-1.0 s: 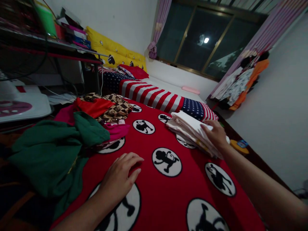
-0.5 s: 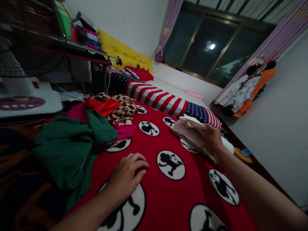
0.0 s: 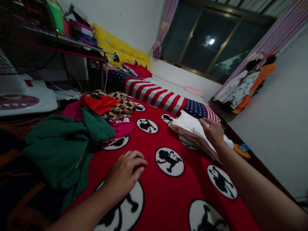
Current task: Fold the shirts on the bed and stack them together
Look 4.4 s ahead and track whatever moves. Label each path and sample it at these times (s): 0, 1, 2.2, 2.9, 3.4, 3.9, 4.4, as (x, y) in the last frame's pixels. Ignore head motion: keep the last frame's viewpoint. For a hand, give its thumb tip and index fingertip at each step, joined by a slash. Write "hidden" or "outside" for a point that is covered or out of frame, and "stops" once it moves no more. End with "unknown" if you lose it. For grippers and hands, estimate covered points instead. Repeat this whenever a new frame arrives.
folded white shirt: (197, 132) hidden hidden (205, 138) stops
green T-shirt: (66, 149) (66, 149) (66, 149) (66, 149) (66, 149) (66, 149) (85, 149)
left hand: (142, 167)/(148, 168) (142, 166)/(148, 167) (160, 140)/(157, 130) (160, 140)/(157, 130) (154, 161)/(150, 145) (122, 207)/(129, 174) (92, 122)/(96, 112)

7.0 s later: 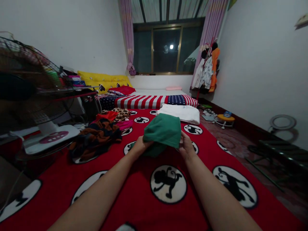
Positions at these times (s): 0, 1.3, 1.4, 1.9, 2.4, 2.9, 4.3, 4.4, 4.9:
green T-shirt: (163, 133) (152, 139) (153, 138) (151, 135) (152, 137) (156, 131) (149, 149) (149, 150) (145, 147)
right hand: (177, 129)/(176, 130) (196, 129)/(201, 130) (188, 129)/(194, 127) (174, 149)/(174, 135) (192, 126)/(191, 124) (178, 133)/(183, 128) (161, 159)/(148, 160) (160, 160)/(148, 161) (163, 139)/(162, 132)

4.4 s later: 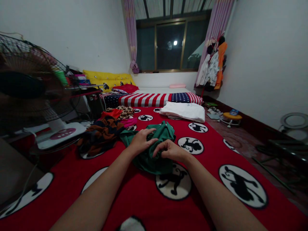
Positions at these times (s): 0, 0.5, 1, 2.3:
left hand: (155, 139)/(157, 132) (139, 127)/(139, 126) (147, 127)/(143, 122) (133, 127)/(132, 125)
right hand: (165, 158)/(153, 158) (168, 136)/(167, 129) (159, 147)/(156, 134) (197, 128)/(199, 124)

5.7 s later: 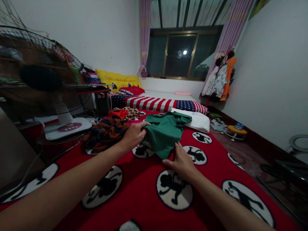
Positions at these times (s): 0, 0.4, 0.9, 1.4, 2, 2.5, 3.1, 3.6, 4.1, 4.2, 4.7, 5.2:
green T-shirt: (165, 132) (164, 132) (164, 132) (170, 143) (175, 139) (168, 168) (169, 175) (175, 167) (168, 159) stops
left hand: (145, 131)/(153, 127) (142, 124)/(149, 121) (135, 130)/(142, 127) (137, 145)/(144, 145) (129, 144)/(136, 144) (110, 182)/(113, 191) (172, 149)/(173, 143) (173, 146)/(171, 139) (174, 146)/(172, 138) (174, 146)/(172, 138) (173, 146)/(171, 139) (162, 138)/(162, 132)
right hand: (164, 160)/(173, 144) (170, 144)/(174, 139) (177, 141)/(180, 141) (195, 145)/(195, 148) (209, 144)/(210, 140) (221, 207)/(207, 189) (202, 154)/(202, 155) (210, 149)/(210, 147) (181, 134)/(179, 132) (184, 128)/(185, 126) (167, 136)/(168, 133) (170, 135)/(169, 135)

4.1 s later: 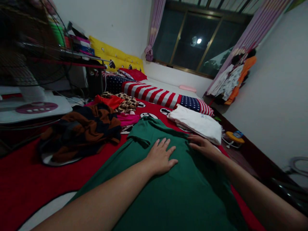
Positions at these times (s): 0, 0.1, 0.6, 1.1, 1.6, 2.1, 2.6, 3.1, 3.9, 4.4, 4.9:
green T-shirt: (168, 180) (168, 179) (166, 180) (166, 180) (158, 176) (157, 170) (159, 167) (164, 173) (167, 179) stops
left hand: (179, 162)/(176, 148) (179, 162)/(176, 148) (178, 162)/(174, 148) (164, 146)/(164, 138) (138, 125)/(141, 120) (152, 115)/(150, 113) (156, 118)/(156, 117) (168, 138)/(167, 130) (169, 140)/(166, 132) unknown
right hand: (189, 144)/(186, 140) (194, 136)/(193, 133) (170, 143)/(171, 138) (173, 143)/(171, 141) (173, 146)/(172, 141) (173, 146)/(172, 142) (172, 146)/(171, 141) (173, 146)/(172, 141) (203, 142)/(202, 140) (228, 147)/(228, 147) (227, 146)/(228, 144)

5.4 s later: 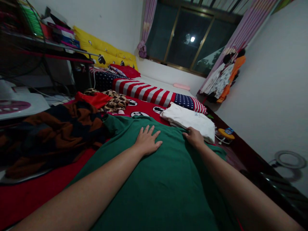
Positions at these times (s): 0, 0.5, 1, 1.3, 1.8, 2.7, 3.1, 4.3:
green T-shirt: (161, 176) (159, 188) (159, 188) (159, 188) (159, 188) (159, 188) (146, 191) (159, 193)
right hand: (184, 133)/(186, 131) (172, 138)/(173, 131) (216, 172)/(212, 166) (238, 208)/(232, 210) outside/(232, 212) (158, 178)/(160, 160) (157, 175)/(159, 161) unknown

